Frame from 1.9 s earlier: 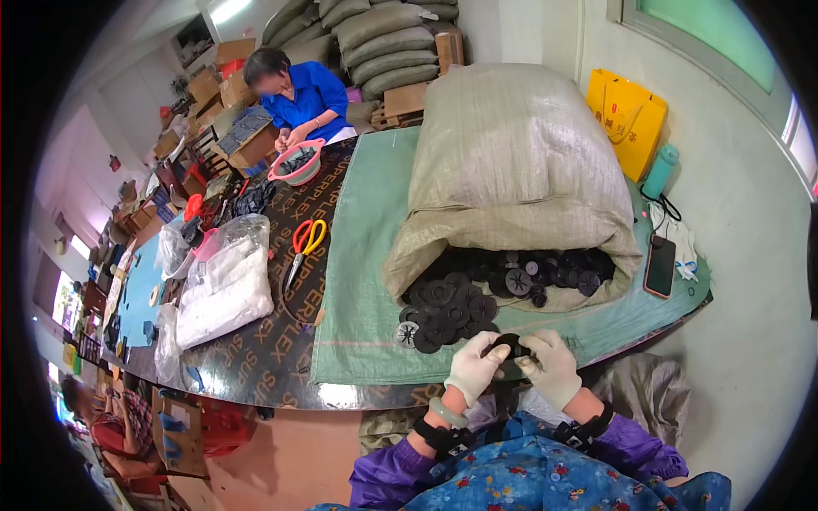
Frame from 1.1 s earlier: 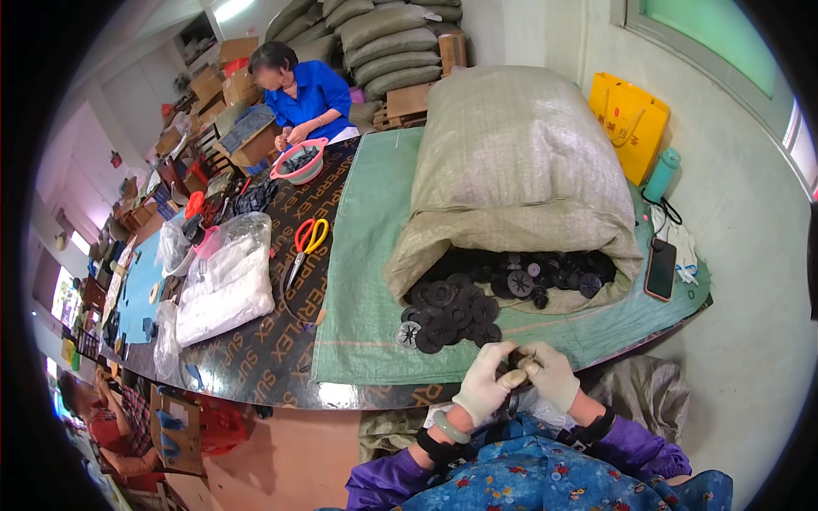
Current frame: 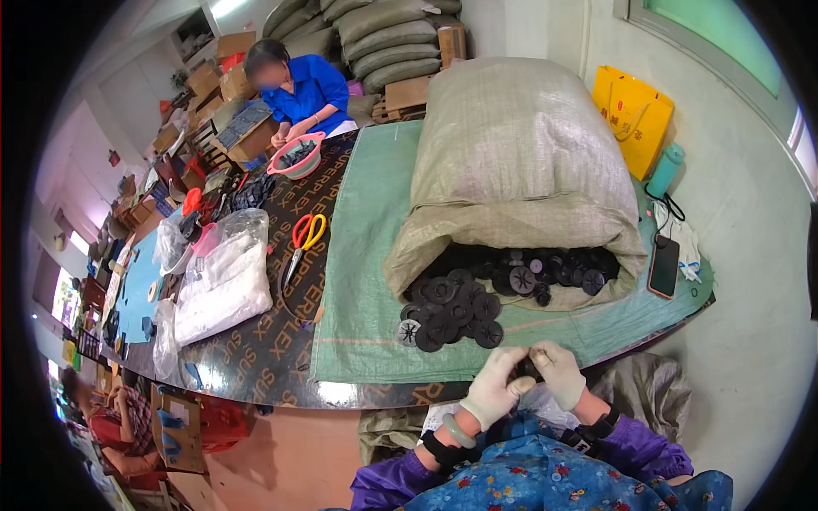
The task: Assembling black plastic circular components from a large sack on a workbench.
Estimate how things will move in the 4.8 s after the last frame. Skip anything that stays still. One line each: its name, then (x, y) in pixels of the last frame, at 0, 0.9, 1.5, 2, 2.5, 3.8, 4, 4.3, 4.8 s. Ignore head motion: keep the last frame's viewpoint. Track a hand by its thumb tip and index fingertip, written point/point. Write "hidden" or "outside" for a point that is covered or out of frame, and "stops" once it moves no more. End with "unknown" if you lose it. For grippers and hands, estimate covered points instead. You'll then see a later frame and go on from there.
black plastic disc: (488, 333) (488, 333) (488, 333) (488, 333) (492, 336) (509, 363) (518, 367) (512, 361) (511, 364)
left hand: (533, 378)/(523, 348) (519, 369)/(518, 350) (529, 372)/(516, 344) (514, 368)/(510, 352) (499, 349)/(493, 329) (518, 368)/(514, 348) (527, 375)/(516, 346) (520, 367)/(514, 346) (509, 360)/(519, 354)
right hand: (535, 355)/(529, 353) (525, 366)/(525, 358) (523, 362)/(523, 357) (526, 360)/(524, 358) (537, 320)/(537, 305) (519, 368)/(520, 353) (523, 361)/(521, 361) (522, 365)/(524, 358) (516, 371)/(516, 352)

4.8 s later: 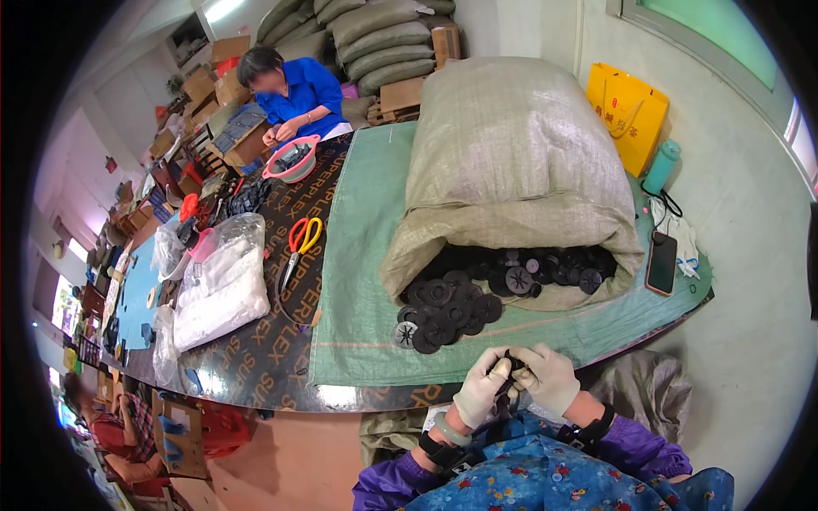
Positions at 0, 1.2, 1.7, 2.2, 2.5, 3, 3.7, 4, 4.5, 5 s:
black plastic disc: (509, 365) (485, 352) hidden hidden hidden hidden hidden hidden hidden hidden
black plastic disc: (487, 308) (487, 308) (496, 324) (500, 349) (505, 371) (507, 369) (508, 365) (506, 369) (500, 370) (467, 392)
left hand: (507, 361)/(517, 355) (488, 332)/(493, 330) (501, 339)/(496, 330) (492, 344)/(490, 344) (501, 363)/(505, 362) (506, 370)/(510, 355) (512, 374)/(507, 355) (517, 374)/(509, 353) (516, 376)/(505, 355) (478, 399)/(479, 374)
right hand: (514, 372)/(514, 353) (540, 319)/(541, 298) (535, 339)/(535, 330) (524, 357)/(525, 340) (512, 372)/(512, 351) (510, 381)/(511, 359) (516, 368)/(516, 356) (517, 369)/(516, 358) (511, 369)/(513, 366) (526, 350)/(524, 351)

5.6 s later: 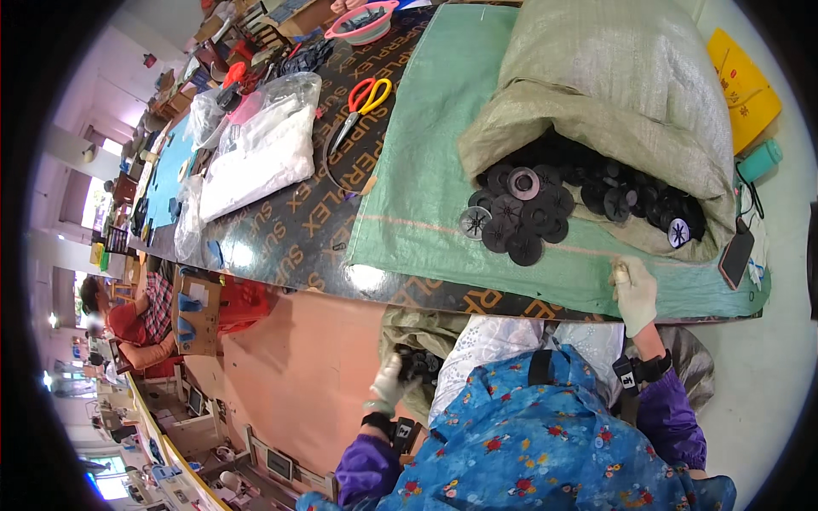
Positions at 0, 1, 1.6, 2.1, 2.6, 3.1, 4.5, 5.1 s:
black plastic disc: (524, 248) (530, 254) (528, 261) (527, 263) (527, 265) (527, 266) (588, 303) (586, 302)
left hand: (395, 357)/(403, 356) (539, 275)/(541, 240) (539, 279)/(544, 243) (538, 280)/(543, 244) (540, 280)/(543, 244) (543, 278)/(540, 241) (593, 319)/(589, 280) (596, 314)/(592, 281)
right hand: (618, 264)/(615, 264) (654, 234)/(662, 215) (610, 269)/(616, 238) (624, 246)/(628, 227) (604, 253)/(608, 239) (616, 247)/(617, 241) (589, 312)/(593, 289) (599, 300)/(594, 286)

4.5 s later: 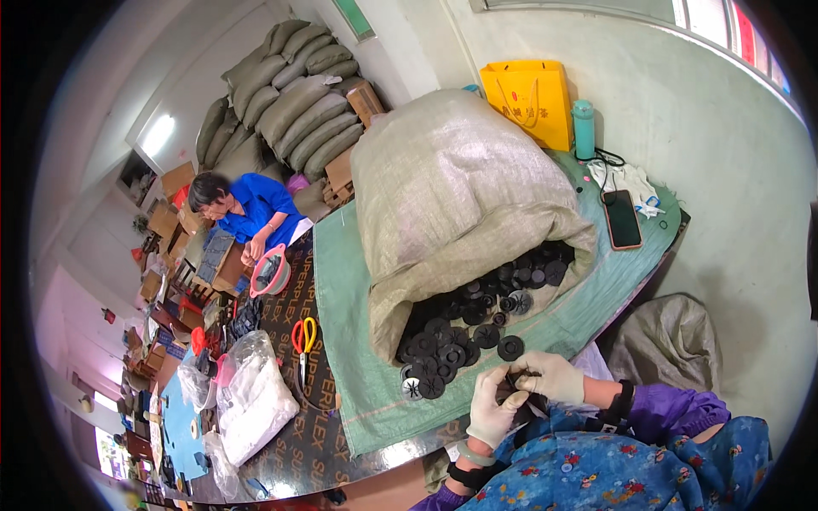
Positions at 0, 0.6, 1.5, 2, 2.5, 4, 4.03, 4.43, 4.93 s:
black plastic disc: (510, 347) (510, 347) (508, 354) (497, 374) (506, 379) (512, 378) (511, 378) (517, 381) (508, 381)
left hand: (523, 390)/(505, 368) (520, 386)/(511, 365) (518, 367)/(512, 347) (493, 373)/(490, 369) (515, 384)/(501, 360) (528, 387)/(501, 359) (527, 387)/(500, 360) (535, 386)/(511, 360) (527, 385)/(506, 362)
right hand: (518, 387)/(510, 372) (518, 375)/(515, 367) (519, 330)/(514, 322) (526, 363)/(524, 352) (515, 381)/(507, 366) (516, 375)/(512, 365) (516, 376)/(511, 365) (520, 372)/(516, 373) (514, 367)/(517, 372)

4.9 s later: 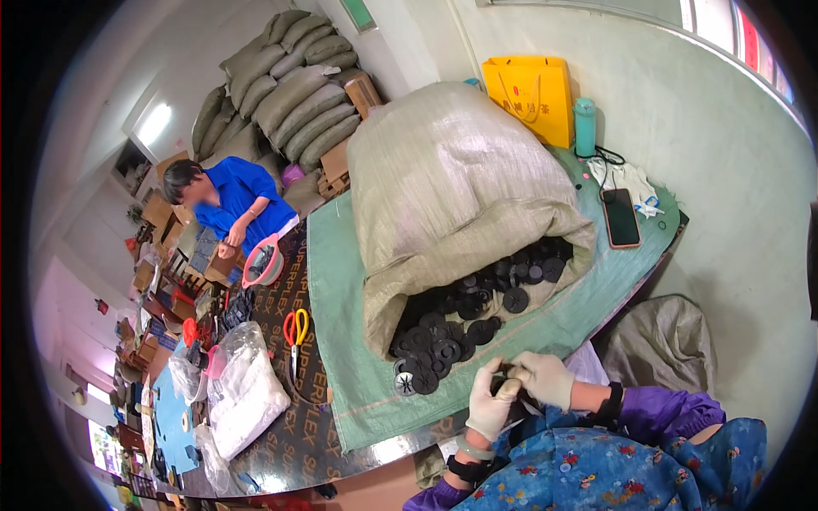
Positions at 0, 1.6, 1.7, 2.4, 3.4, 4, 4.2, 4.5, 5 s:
black plastic disc: (481, 332) (472, 356) (472, 357) (475, 358) (485, 375) (490, 378) (486, 379) stops
left hand: (523, 383)/(502, 359) (478, 364)/(476, 354) (477, 364)/(474, 355) (462, 365)/(465, 364) (500, 376)/(484, 354) (504, 379)/(488, 358) (505, 382)/(489, 361) (496, 383)/(492, 363) (497, 384)/(488, 365)
right hand: (510, 364)/(513, 368) (512, 366)/(512, 359) (512, 366)/(512, 359) (506, 358)/(505, 344) (502, 372)/(493, 356) (504, 374)/(493, 362) (500, 374)/(497, 369) (498, 377)/(499, 367) (499, 382)/(498, 365)

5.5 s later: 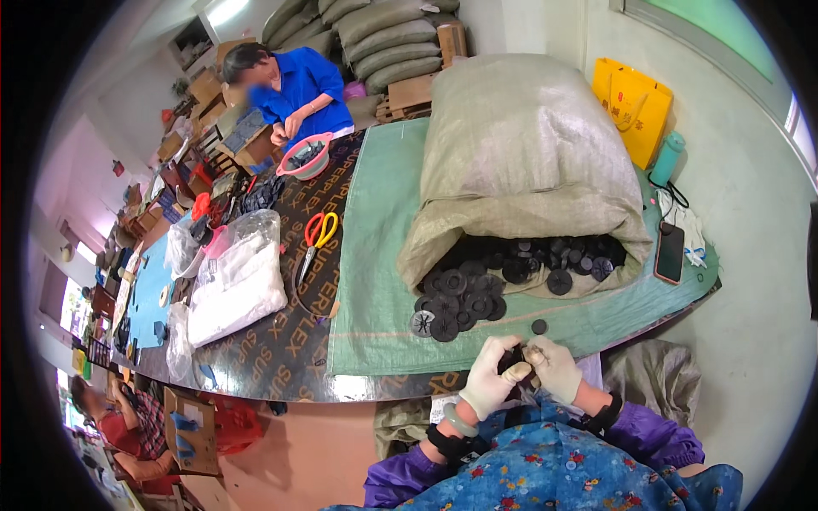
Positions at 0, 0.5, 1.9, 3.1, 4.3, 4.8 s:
small black plastic cap: (539, 326) (539, 326) (538, 330) (521, 343) (523, 344) (523, 337)
left hand: (533, 369)/(518, 338) (514, 368)/(503, 341) (473, 345)/(469, 329) (523, 354)/(515, 329) (533, 358)/(522, 334) (532, 349)/(521, 328)
right hand: (525, 351)/(524, 351) (513, 354)/(514, 353) (538, 340)/(535, 325) (522, 355)/(519, 339) (534, 345)/(528, 337) (529, 340)/(529, 335)

